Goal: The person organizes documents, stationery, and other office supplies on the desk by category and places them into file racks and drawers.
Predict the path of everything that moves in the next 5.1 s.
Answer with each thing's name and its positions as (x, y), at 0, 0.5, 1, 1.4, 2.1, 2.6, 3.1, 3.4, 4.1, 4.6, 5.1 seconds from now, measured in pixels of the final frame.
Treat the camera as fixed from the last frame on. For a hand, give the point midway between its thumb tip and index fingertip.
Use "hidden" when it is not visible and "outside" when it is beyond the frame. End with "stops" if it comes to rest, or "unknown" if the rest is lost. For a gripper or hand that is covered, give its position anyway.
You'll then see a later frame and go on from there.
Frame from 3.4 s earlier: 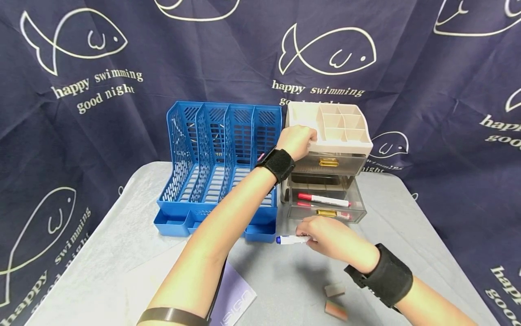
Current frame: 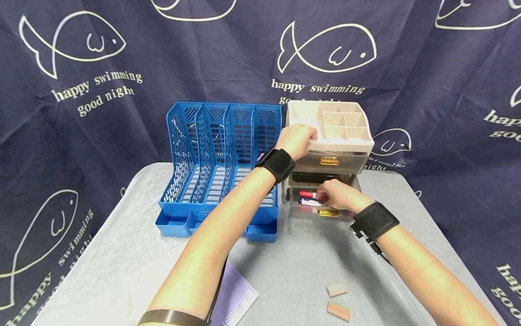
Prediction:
translucent drawer with gold handle: (326, 204) (326, 204) (326, 204) (326, 204) (327, 203) (328, 202) (328, 194) (326, 189) (325, 183) stops
right hand: (320, 206) (325, 202) (326, 206) (325, 217) (326, 216) (325, 216) (328, 205) (326, 197) (322, 188) stops

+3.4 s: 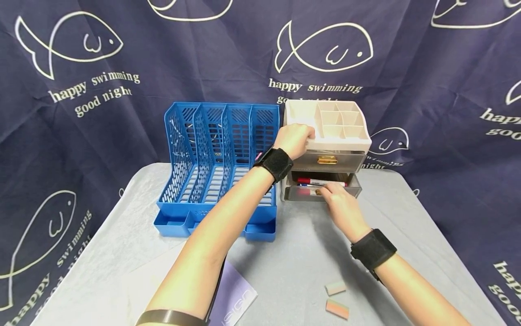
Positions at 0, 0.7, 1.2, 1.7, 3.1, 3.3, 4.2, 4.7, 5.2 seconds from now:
right hand: (324, 196) (320, 187) (320, 185) (320, 183) (312, 197) (311, 197) (311, 198) (312, 201) (315, 211)

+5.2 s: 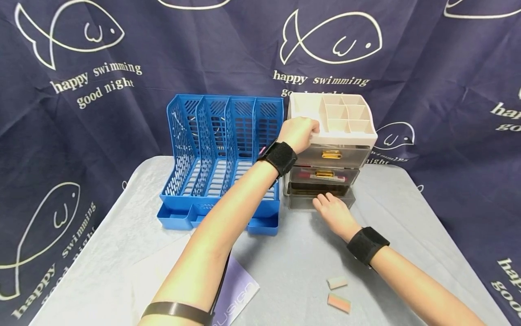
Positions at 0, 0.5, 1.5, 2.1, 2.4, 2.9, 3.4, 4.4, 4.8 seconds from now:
translucent drawer with gold handle: (322, 197) (322, 203) (324, 210) stops
pale gray eraser: (337, 283) (337, 283) (337, 283) (337, 283) (337, 283) (335, 280) (333, 281) (330, 264) (330, 261)
right hand: (319, 206) (319, 214) (323, 225) (326, 256) (330, 271) (333, 282) (333, 286) (332, 266) (331, 264)

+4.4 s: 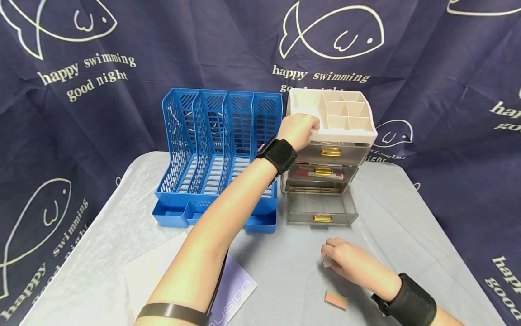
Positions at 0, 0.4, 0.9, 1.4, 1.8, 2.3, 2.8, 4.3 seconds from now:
pale gray eraser: (328, 262) (328, 259) (328, 255) (328, 250) (329, 241) (332, 231) (335, 219) (329, 202)
right hand: (331, 265) (330, 262) (330, 258) (329, 252) (329, 243) (333, 233) (335, 222) (327, 202)

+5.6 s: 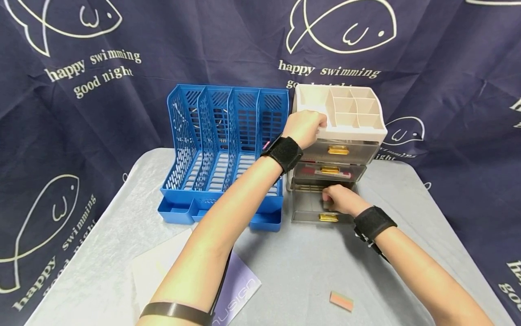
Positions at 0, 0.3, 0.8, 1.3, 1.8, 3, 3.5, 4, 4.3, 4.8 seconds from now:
right hand: (327, 206) (327, 205) (327, 204) (332, 209) (336, 221) (328, 282) (330, 298) (333, 303) stops

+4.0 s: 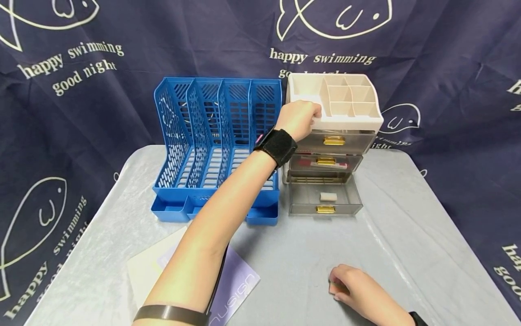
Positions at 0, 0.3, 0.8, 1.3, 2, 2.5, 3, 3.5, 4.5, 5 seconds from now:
orange eraser: (337, 290) (336, 290) (336, 290) (335, 289) (334, 279) (333, 263) (334, 240) (329, 216) (309, 191) (306, 196)
right hand: (332, 296) (332, 296) (331, 296) (331, 297) (328, 285) (327, 269) (326, 246) (321, 220) (303, 193) (300, 197)

